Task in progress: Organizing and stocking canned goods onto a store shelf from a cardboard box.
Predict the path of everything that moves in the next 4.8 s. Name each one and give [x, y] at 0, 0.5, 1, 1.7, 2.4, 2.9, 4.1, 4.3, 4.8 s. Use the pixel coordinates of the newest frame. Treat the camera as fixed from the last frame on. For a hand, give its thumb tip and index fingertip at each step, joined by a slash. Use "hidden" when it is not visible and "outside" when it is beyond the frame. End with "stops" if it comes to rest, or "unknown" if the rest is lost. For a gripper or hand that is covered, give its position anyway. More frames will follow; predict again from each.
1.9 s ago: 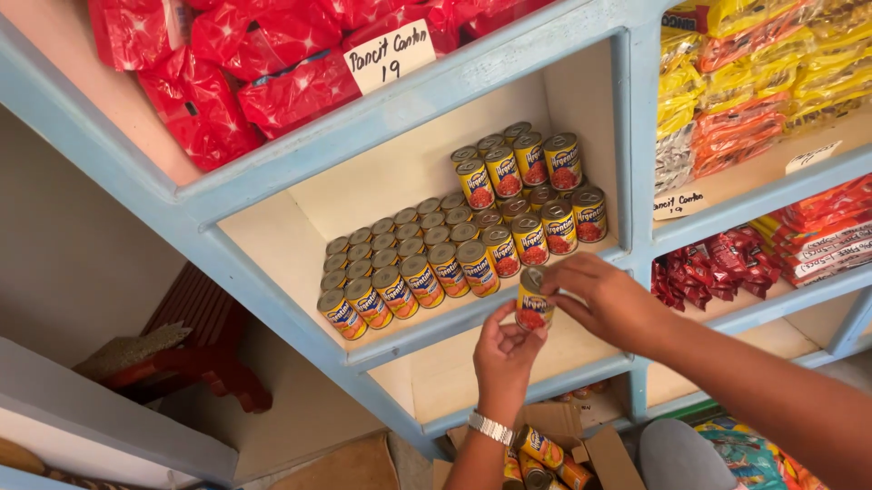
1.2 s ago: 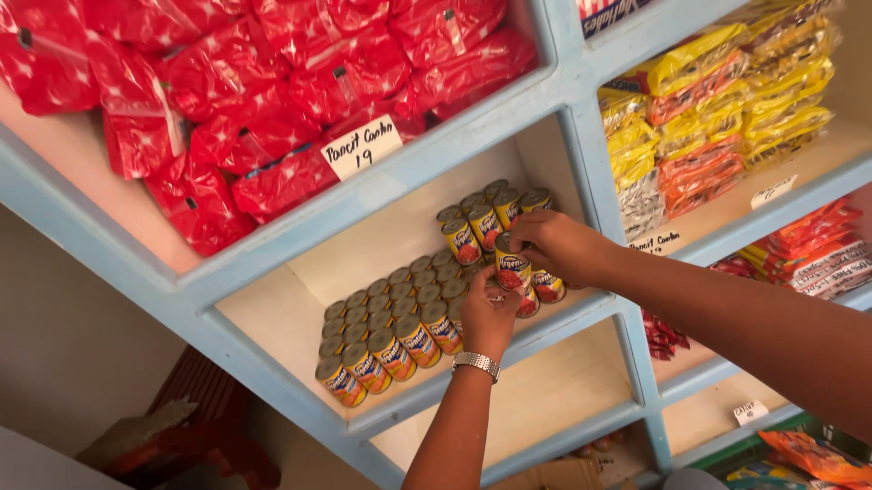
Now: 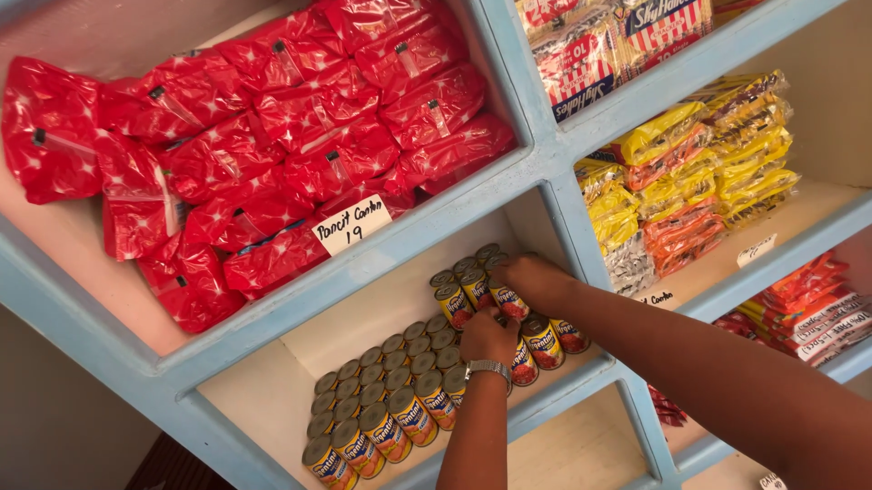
yellow Argentina corned beef can: [508, 297] [506, 295] [498, 290] [493, 282] stops
left hand: [518, 321]/[502, 312] [511, 321]/[500, 316] [532, 407]/[525, 396] outside outside outside outside outside outside
right hand: [509, 290]/[504, 286] [511, 285]/[507, 282] [503, 299]/[484, 285] outside outside outside outside outside outside

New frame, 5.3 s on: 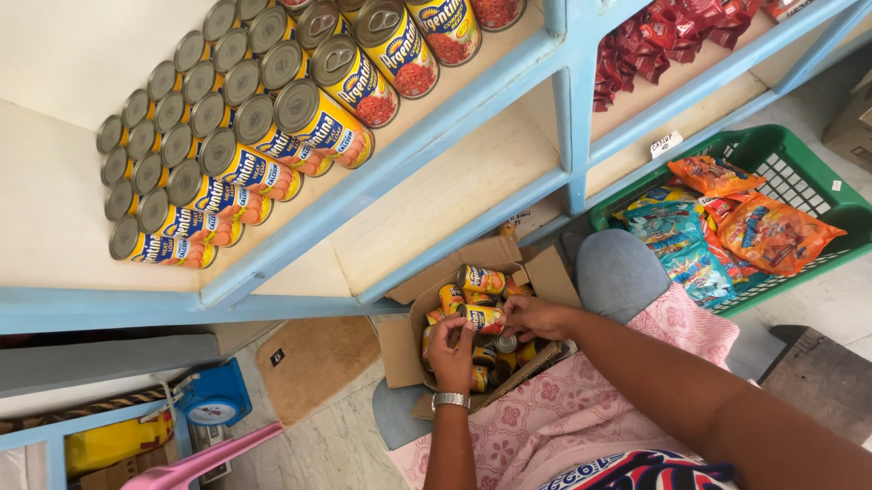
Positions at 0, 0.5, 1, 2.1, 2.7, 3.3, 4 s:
yellow Argentina corned beef can: [482, 318] [489, 320] [498, 330] [495, 286] [469, 209] [384, 47] outside
left hand: [469, 324]/[464, 321] [485, 332]/[480, 329] [488, 335]/[482, 330] [488, 290]/[472, 281] [467, 221]/[448, 214] [387, 61]/[360, 50] outside
right hand: [500, 318]/[505, 316] [507, 322]/[510, 311] [517, 329]/[508, 313] [523, 296]/[513, 262] [507, 217]/[513, 170] [463, 115]/[452, 52] [427, 91]/[401, 19]

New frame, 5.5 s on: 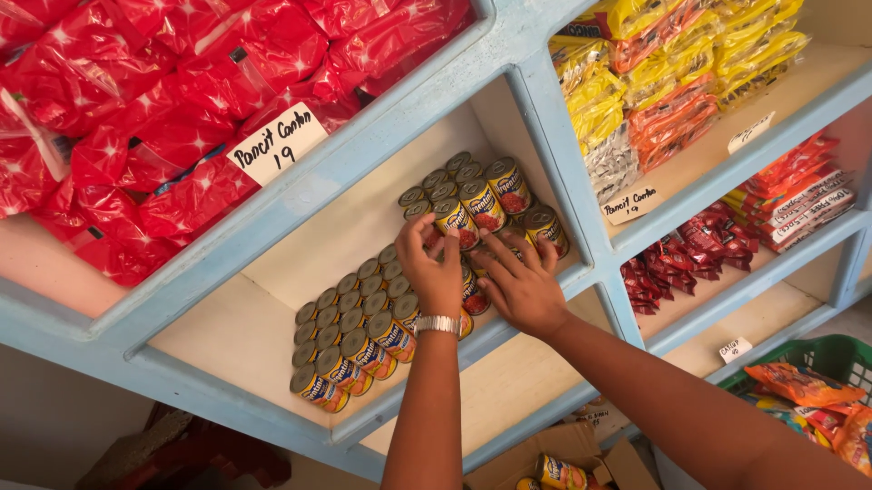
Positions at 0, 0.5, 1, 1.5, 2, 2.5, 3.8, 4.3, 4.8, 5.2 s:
yellow Argentina corned beef can: [456, 223] [426, 228] stops
yellow Argentina meat loaf can: [561, 474] [561, 474] [561, 474] [561, 474] [561, 474] [561, 474] [529, 423] [523, 423] [526, 424] [532, 442]
open cardboard box: [559, 470] [559, 470] [559, 470] [526, 489] outside [524, 482] outside stops
left hand: [454, 231]/[432, 215] [495, 437]/[491, 428] outside outside outside outside [559, 471]/[553, 457] [568, 477]/[557, 446] [553, 453]/[530, 419] [560, 469]/[531, 439]
right hand: [482, 282]/[477, 255] [492, 291]/[485, 271] [528, 382]/[519, 352] outside outside outside [563, 459]/[565, 445] [563, 460]/[564, 446] [564, 461]/[564, 448] [568, 466]/[568, 464]

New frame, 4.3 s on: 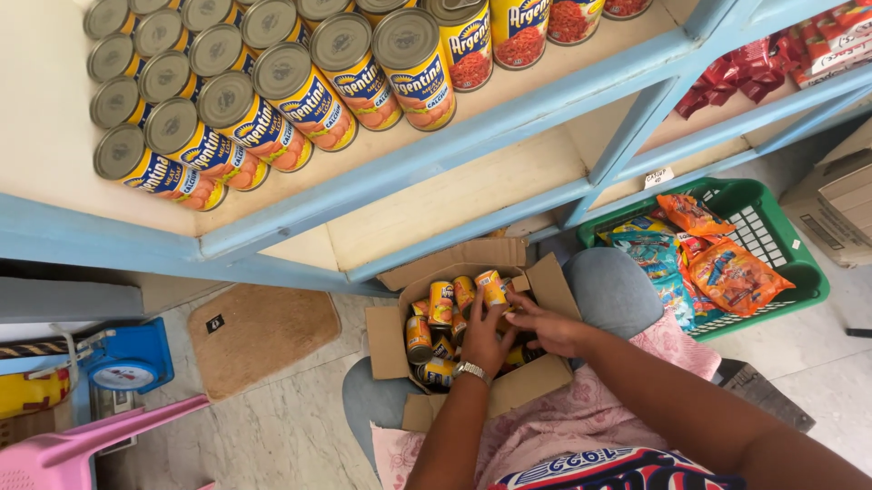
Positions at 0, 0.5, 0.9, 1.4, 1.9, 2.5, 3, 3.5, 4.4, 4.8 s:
yellow Argentina meat loaf can: [492, 290] [494, 292] [492, 308] [487, 319] [488, 328] [497, 336] [495, 344] [490, 334] [496, 329] [488, 323]
left hand: [511, 332]/[508, 304] [498, 307]/[482, 272] [504, 323]/[480, 293] [478, 331]/[469, 319] [503, 352]/[460, 307] [499, 351]/[484, 328] [489, 347]/[477, 346] [484, 346]/[472, 345] [496, 353]/[487, 348] [482, 345]/[474, 339]
right hand: [509, 316]/[507, 297] [510, 317]/[506, 299] [509, 319]/[505, 312] [515, 316]/[503, 307] [514, 324]/[503, 309] [512, 347]/[494, 323] [510, 348]/[494, 331] [516, 351]/[497, 336] [526, 355]/[512, 336] [520, 354]/[505, 334]

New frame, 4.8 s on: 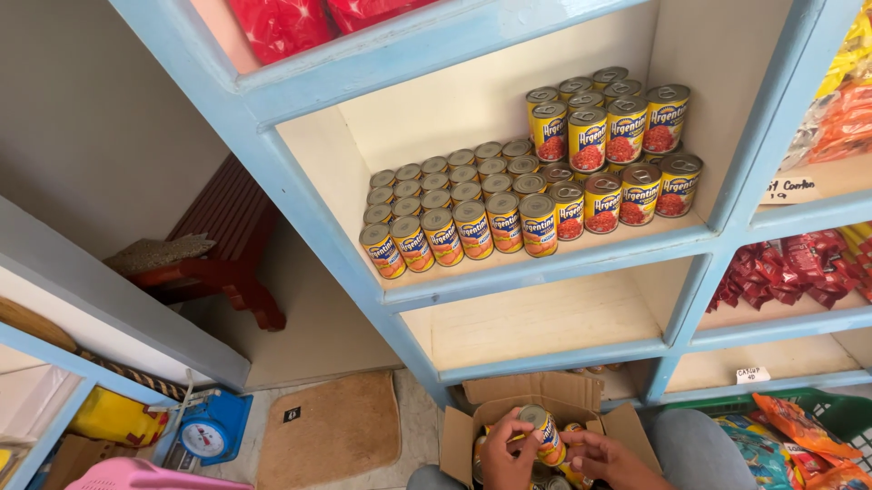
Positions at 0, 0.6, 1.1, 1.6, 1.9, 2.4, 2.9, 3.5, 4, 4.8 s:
yellow Argentina meat loaf can: [542, 434] [516, 374] [467, 270] [433, 213] [424, 189] [415, 178] [410, 170] [406, 159] [406, 152] [402, 172]
left hand: [536, 433]/[530, 428] [511, 377]/[503, 372] [463, 268]/[452, 263] [429, 201]/[417, 197] [419, 176]/[407, 173] [407, 168]/[410, 160] [404, 165]/[408, 155] [409, 162]/[406, 142] [415, 167]/[398, 127] [522, 396]/[545, 362]
right hand: [572, 460]/[558, 440] [553, 415]/[536, 381] [504, 310]/[487, 274] [457, 238]/[439, 219] [440, 203]/[428, 188] [430, 197]/[415, 180] [430, 193]/[411, 174] [418, 177]/[408, 164] [454, 187]/[435, 158] [558, 395]/[536, 382]

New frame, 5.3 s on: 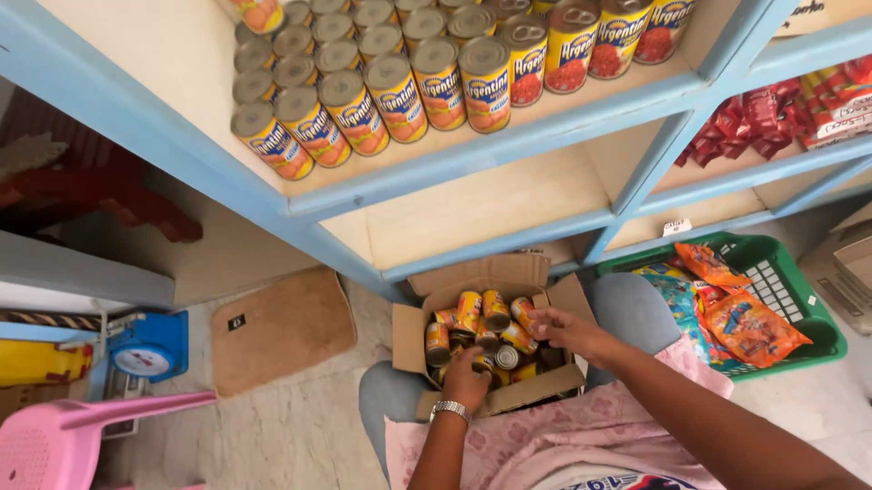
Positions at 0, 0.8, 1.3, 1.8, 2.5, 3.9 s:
yellow Argentina meat loaf can: [525, 316] [523, 307] [523, 305] [518, 307] [505, 300] [503, 323]
left hand: [485, 369]/[480, 345] [499, 361]/[492, 309] [496, 333]/[489, 297] [483, 332]/[485, 297] [500, 338]/[506, 302] [520, 337]/[490, 308]
right hand: [539, 330]/[529, 318] [524, 344]/[533, 302] [522, 335]/[518, 316] [523, 334]/[520, 309] [520, 342]/[502, 320] [525, 331]/[512, 309]

